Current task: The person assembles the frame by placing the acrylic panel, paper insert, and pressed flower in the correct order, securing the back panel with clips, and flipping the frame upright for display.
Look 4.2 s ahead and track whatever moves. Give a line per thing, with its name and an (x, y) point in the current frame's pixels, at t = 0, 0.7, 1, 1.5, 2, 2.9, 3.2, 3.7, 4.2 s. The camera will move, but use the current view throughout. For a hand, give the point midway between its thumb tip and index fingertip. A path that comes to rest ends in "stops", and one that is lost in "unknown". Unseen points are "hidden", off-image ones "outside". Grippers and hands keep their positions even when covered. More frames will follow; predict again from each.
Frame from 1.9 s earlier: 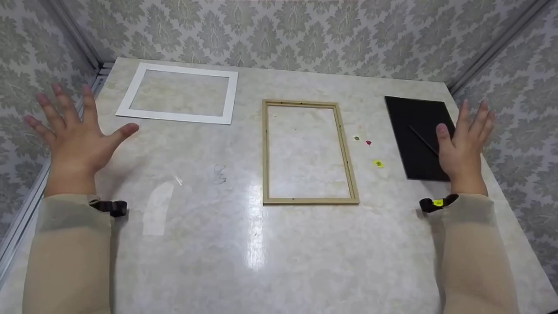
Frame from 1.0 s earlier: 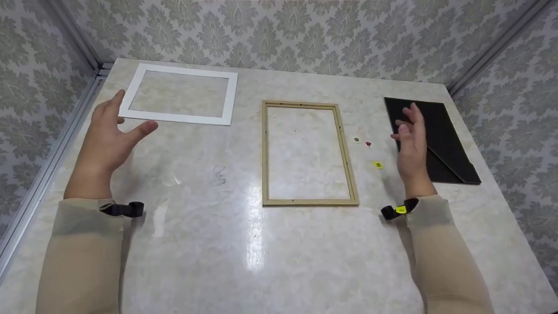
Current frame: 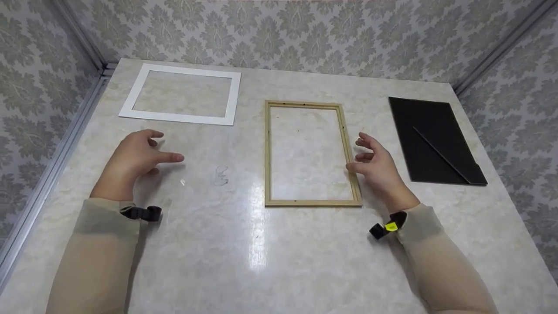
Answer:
wooden picture frame: (309, 151) (309, 151) (309, 151) (309, 151) (309, 152) (302, 156) (298, 155) (295, 155) (292, 154)
clear acrylic panel: (201, 182) (201, 182) (203, 182) (208, 180) (208, 169) (215, 153) (217, 151) (229, 148) (258, 139)
left hand: (169, 144) (172, 162) (171, 163) (176, 165) (170, 145) (186, 131) (189, 131) (203, 125) (229, 111)
right hand: (348, 147) (346, 153) (346, 154) (345, 160) (345, 160) (339, 162) (335, 164) (332, 166) (330, 164)

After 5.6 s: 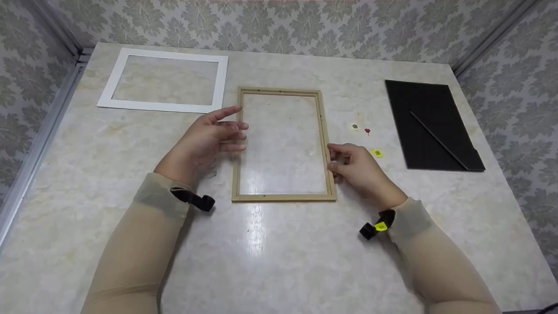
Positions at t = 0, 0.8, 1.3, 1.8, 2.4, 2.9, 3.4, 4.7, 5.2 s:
left hand: (235, 117) (238, 122) (237, 128) (239, 133) (238, 134) (238, 140) (241, 141) (123, 85) (107, 96)

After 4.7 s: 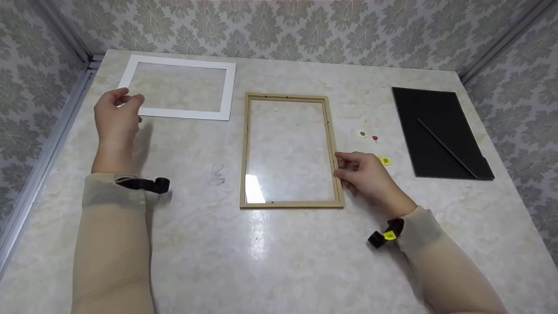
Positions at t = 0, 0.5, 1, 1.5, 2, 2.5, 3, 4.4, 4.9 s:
white paper mat: (175, 86) (175, 86) (173, 85) (172, 76) (160, 71) (175, 80) (212, 98) (264, 148) (270, 146)
left hand: (133, 92) (117, 103) (119, 105) (126, 98) (106, 85) (105, 80) (146, 80) (213, 105) (220, 117)

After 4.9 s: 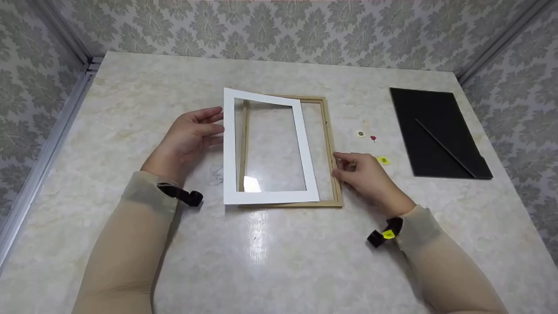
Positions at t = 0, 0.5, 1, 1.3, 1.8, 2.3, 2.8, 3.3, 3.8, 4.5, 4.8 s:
white paper mat: (269, 147) (283, 146) (287, 146) stops
left hand: (219, 117) (234, 123) (240, 127) (242, 130) (244, 140) (249, 145) (249, 145) (243, 139) (243, 141) stops
right hand: (327, 161) (327, 161) (327, 161) (327, 162) (327, 161) (327, 161) (327, 161) (340, 151) (374, 139) (373, 143) (376, 146)

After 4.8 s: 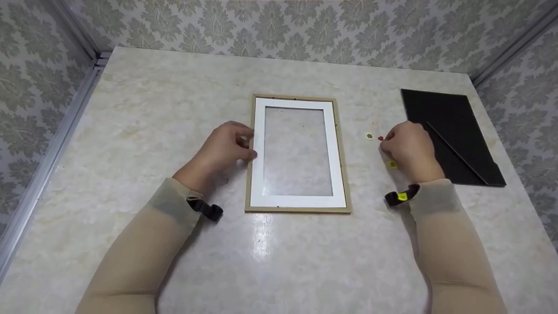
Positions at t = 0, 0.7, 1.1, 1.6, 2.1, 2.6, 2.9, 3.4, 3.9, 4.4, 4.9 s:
red pressed flower: (381, 138) (381, 138) (381, 138) (380, 139) (366, 127) (309, 118) (292, 115) (283, 120) stops
right hand: (385, 149) (379, 141) (379, 141) (378, 139) (362, 130) (308, 122) (293, 123) (285, 126) (297, 119) (354, 116) (379, 135)

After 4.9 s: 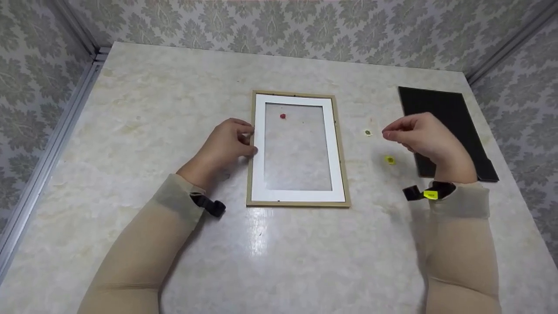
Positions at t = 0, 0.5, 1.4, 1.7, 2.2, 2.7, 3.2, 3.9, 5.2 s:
right hand: (378, 132) (389, 154) (386, 156) (383, 156) (387, 158) (387, 157) (389, 157) (385, 161) (381, 160)

